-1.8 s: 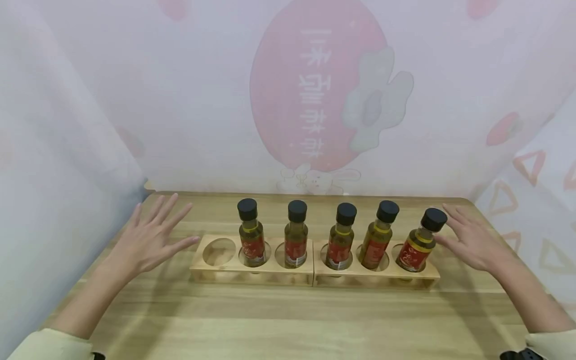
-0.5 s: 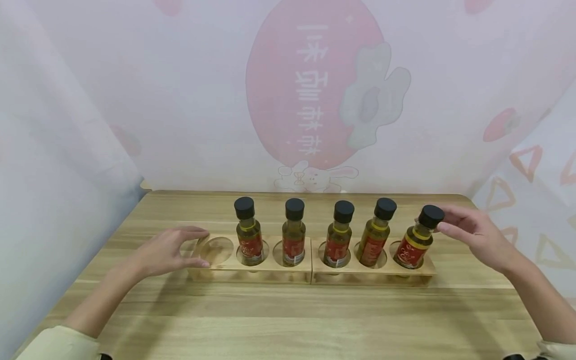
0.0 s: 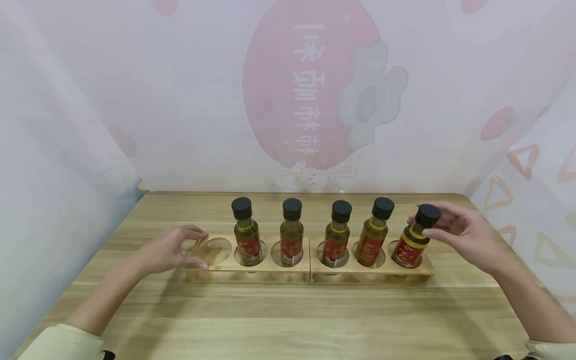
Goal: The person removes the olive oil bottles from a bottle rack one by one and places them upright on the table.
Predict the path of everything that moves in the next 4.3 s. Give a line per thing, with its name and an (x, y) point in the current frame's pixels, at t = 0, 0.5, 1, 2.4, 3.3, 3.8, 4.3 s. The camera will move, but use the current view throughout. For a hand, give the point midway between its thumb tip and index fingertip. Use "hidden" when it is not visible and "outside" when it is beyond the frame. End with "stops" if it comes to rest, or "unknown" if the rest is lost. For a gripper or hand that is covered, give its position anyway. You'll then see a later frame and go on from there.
olive oil bottle with red label and black cap: (413, 240) (413, 239) (417, 235) (416, 202) (405, 203) stops
left hand: (201, 251) (201, 251) (200, 251) (214, 248) stops
right hand: (406, 220) (407, 217) (414, 210) (413, 176) (398, 180) (394, 181) (393, 179)

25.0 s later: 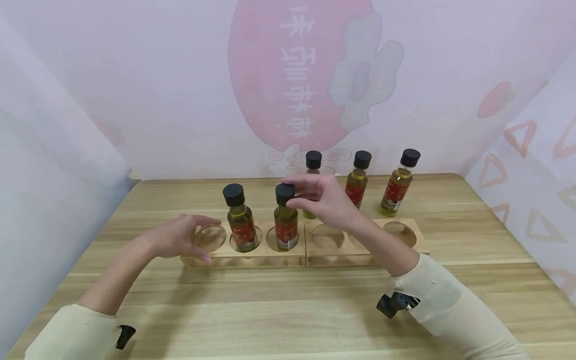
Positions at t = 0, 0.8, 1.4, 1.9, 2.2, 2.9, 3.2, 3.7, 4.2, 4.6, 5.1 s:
olive oil bottle with red label and black cap: (286, 219) (285, 219) (285, 220) (284, 220) (283, 214) (285, 203) (284, 199) (284, 196) (283, 190) (283, 186) (282, 184)
right hand: (275, 193) (273, 193) (273, 194) (272, 193) (271, 186) (274, 170) (273, 165) (273, 162) (272, 156) (272, 153) (270, 152)

